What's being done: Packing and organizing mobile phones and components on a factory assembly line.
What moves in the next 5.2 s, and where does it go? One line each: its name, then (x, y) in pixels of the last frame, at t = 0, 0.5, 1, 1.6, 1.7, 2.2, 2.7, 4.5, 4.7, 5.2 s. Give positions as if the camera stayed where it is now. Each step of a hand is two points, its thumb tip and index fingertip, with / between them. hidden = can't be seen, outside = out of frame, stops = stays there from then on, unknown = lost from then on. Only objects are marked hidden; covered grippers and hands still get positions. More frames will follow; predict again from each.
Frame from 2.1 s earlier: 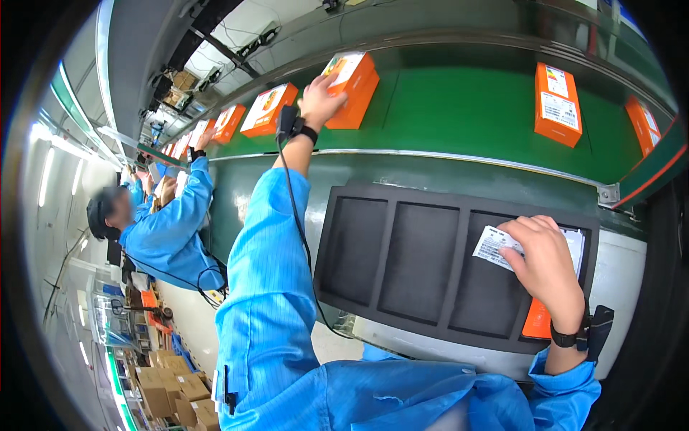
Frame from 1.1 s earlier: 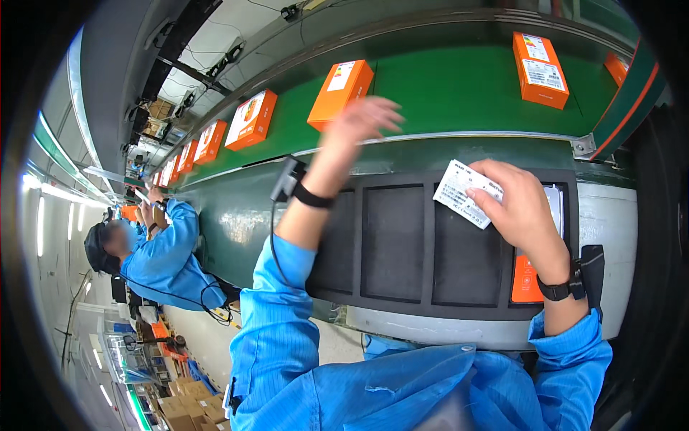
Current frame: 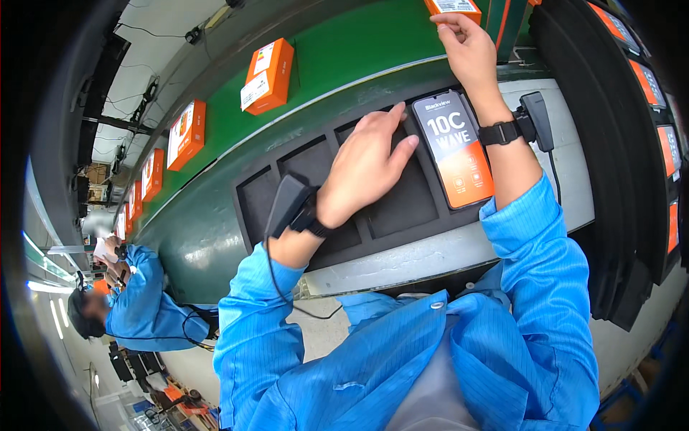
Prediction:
white barcode label: hidden hidden (414, 117) (412, 132) (414, 136) (326, 161) (300, 185) (249, 186) (250, 182) (171, 143)
phone in 10C WAVE wrapper: (453, 149) (458, 151) (453, 152) (274, 178) (221, 182) (170, 148) (188, 133) hidden hidden hidden
left hand: (409, 140)/(403, 106) (434, 117)/(415, 90) (427, 131)/(443, 122) (258, 177)/(275, 156) (212, 187)/(222, 169) (160, 154)/(163, 147) (179, 130)/(182, 133) (166, 134)/(171, 127) (200, 145)/(210, 136) (184, 129)/(187, 129)
right hand: (440, 26)/(433, 18) (492, 22)/(482, 14) (492, 36)/(483, 27) (441, 129)/(426, 103) (447, 140)/(426, 109) (341, 132)/(341, 121) (305, 170)/(307, 162) (250, 173)/(249, 167) (252, 168)/(251, 161) (250, 142)/(247, 125)

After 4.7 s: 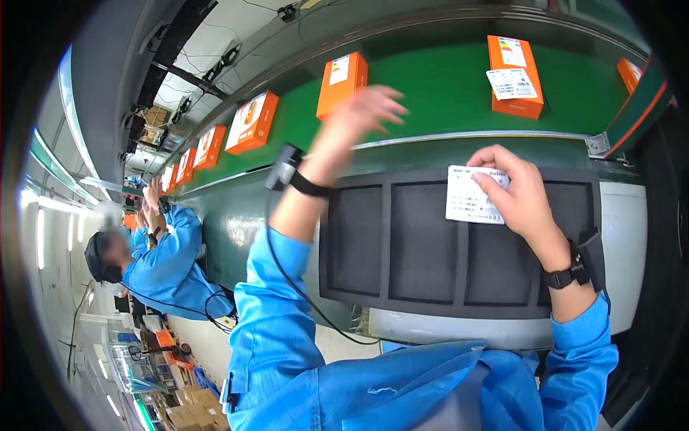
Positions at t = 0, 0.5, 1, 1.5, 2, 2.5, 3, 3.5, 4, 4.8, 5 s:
orange phone box: (252, 122) (252, 122) (252, 122) (252, 122) (252, 122) (252, 122) (252, 122) (252, 122) (252, 122) (290, 94) (295, 95)
white barcode label: (476, 195) (328, 86) (356, 109) stops
phone in 10C WAVE wrapper: hidden hidden hidden (345, 209) (345, 209) (370, 213) (380, 218) (266, 118) (289, 99) hidden hidden
black foam tray: (461, 242) (461, 242) (476, 259) hidden hidden hidden hidden hidden hidden hidden hidden
left hand: (381, 109)/(390, 103) (316, 82)/(317, 85) (294, 166)/(287, 155) (302, 156)/(306, 149) (296, 173)/(298, 161) (357, 240)/(335, 219) (336, 233)/(347, 228) (237, 125)/(243, 123) (267, 96)/(270, 99) (297, 85)/(281, 74) (294, 88)/(282, 80)
right hand: (478, 176)/(477, 166) (490, 142)/(491, 119) (493, 334)/(494, 326) outside (538, 372)/(551, 370) (511, 348)/(501, 351) (396, 160)/(384, 160) (362, 227)/(358, 197) (368, 223)/(362, 211) (362, 238)/(353, 225) (361, 239)/(350, 226)

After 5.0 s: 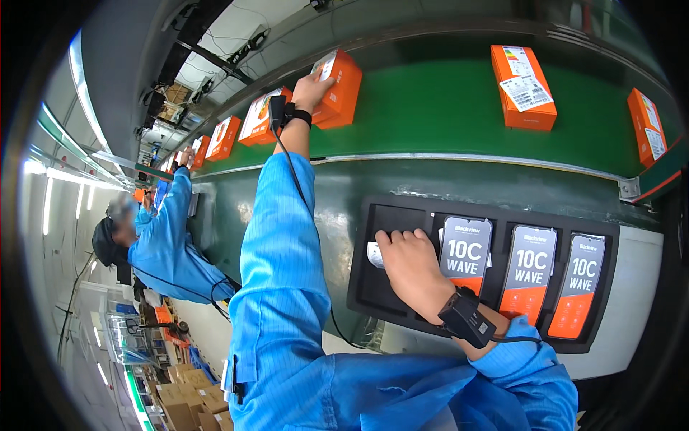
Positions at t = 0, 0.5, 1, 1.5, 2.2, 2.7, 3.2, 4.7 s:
orange phone box: (336, 88) (356, 88) (380, 121) stops
orange phone box: (262, 116) (262, 116) (262, 116) (262, 116) (262, 116) (262, 116) (262, 116) (303, 88)
white barcode label: (376, 254) (379, 259) (406, 190) (380, 119) stops
white barcode label: hidden hidden hidden hidden hidden (445, 233) (451, 249) (372, 290)
phone in 10C WAVE wrapper: (463, 260) (463, 260) (463, 260) (463, 260) (463, 260) (464, 266) (302, 195) hidden
left hand: (333, 80)/(320, 70) (354, 88)/(339, 76) (386, 170)/(388, 169) (346, 132)/(355, 123) (434, 265)/(430, 236) (445, 258)/(454, 251) (279, 193)/(290, 181) (316, 92)/(300, 77)
right hand: (398, 261)/(388, 245) (396, 261)/(388, 248) (414, 181)/(421, 157) (488, 120)/(492, 103) (511, 133)/(500, 124) (504, 165)/(494, 155) (470, 244)/(463, 226) (379, 292)/(380, 286)

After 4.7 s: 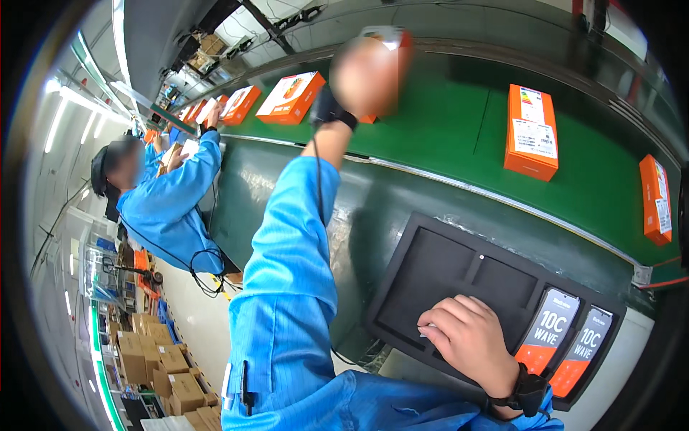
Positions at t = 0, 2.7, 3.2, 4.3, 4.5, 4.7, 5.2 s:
orange phone box: (382, 70) (423, 120) stops
white barcode label: (426, 330) (412, 100) stops
phone in 10C WAVE wrapper: (547, 332) (527, 339) (521, 324) (514, 305) (490, 292) (489, 304) (391, 271)
left hand: (390, 80)/(375, 57) (520, 332)/(538, 287) (498, 371)/(510, 329) (494, 309)/(497, 315) (462, 293)/(472, 300) (458, 303)/(457, 313) (352, 269)/(382, 256)

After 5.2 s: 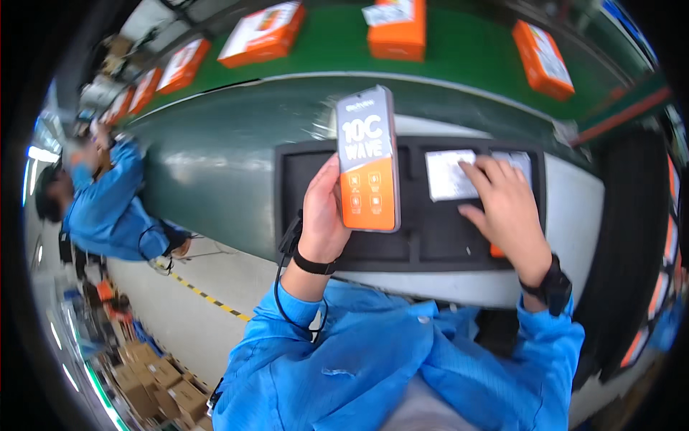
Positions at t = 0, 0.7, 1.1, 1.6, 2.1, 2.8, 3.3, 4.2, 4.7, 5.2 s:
orange phone box: (262, 33) (262, 33) (262, 33) (267, 4) (257, 21) (251, 24) (265, 15) stops
white barcode label: (450, 175) (431, 164) (407, 155) (390, 164) (364, 168) (339, 178) (344, 154) (242, 25) stops
phone in 10C WAVE wrapper: (367, 159) (242, 34) (255, 29) hidden hidden hidden hidden hidden hidden hidden
phone in 10C WAVE wrapper: (511, 189) (511, 189) (511, 189) (511, 189) (511, 189) (511, 189) (511, 189) (440, 176) (456, 168) (441, 121)
left hand: (335, 158)/(358, 143) (230, 24)/(235, 26) (250, 15)/(243, 21) (266, 18)/outside (254, 26)/(252, 9) (236, 21)/(246, 18) (354, 165)/(352, 158) (365, 187)/(380, 169) (415, 172)/(415, 179) (402, 129)/(413, 134)
right hand: (471, 211)/(469, 167) (449, 217)/(439, 177) (438, 206)/(423, 170) (420, 214)/(409, 173) (407, 205)/(390, 164) (384, 191)/(369, 162) (373, 158)/(374, 140) (441, 69)/(445, 47) (494, 80)/(494, 67) unknown

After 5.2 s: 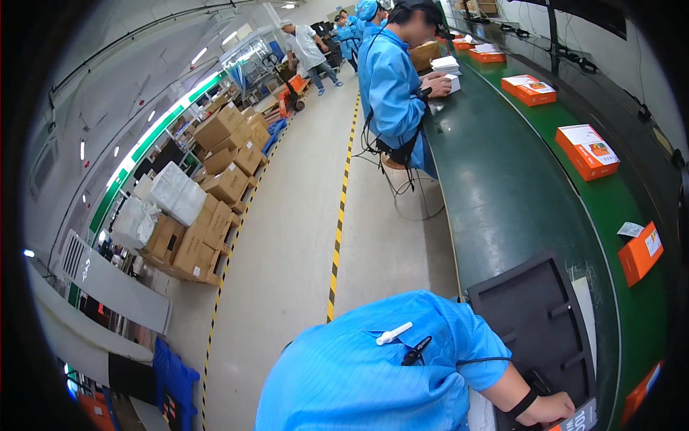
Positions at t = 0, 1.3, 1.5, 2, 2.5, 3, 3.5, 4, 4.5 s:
orange phone box: (587, 151) (587, 151) (587, 151) (587, 151) (587, 151) (587, 151) (603, 148) (597, 158) (593, 153)
white barcode label: hidden hidden hidden (557, 412) (551, 404) (554, 390) (555, 375) (554, 365) (586, 334)
phone in 10C WAVE wrapper: (576, 420) (571, 394) (571, 390) (592, 262) (587, 131) hidden hidden hidden hidden
left hand: (573, 417)/(570, 424) (573, 383)/(573, 389) (580, 379)/(581, 388) (589, 239)/(596, 253) (583, 114)/(586, 121) (607, 175)/(604, 158) (595, 152)/(604, 137) (587, 160)/(597, 147) (570, 129)/(578, 126)

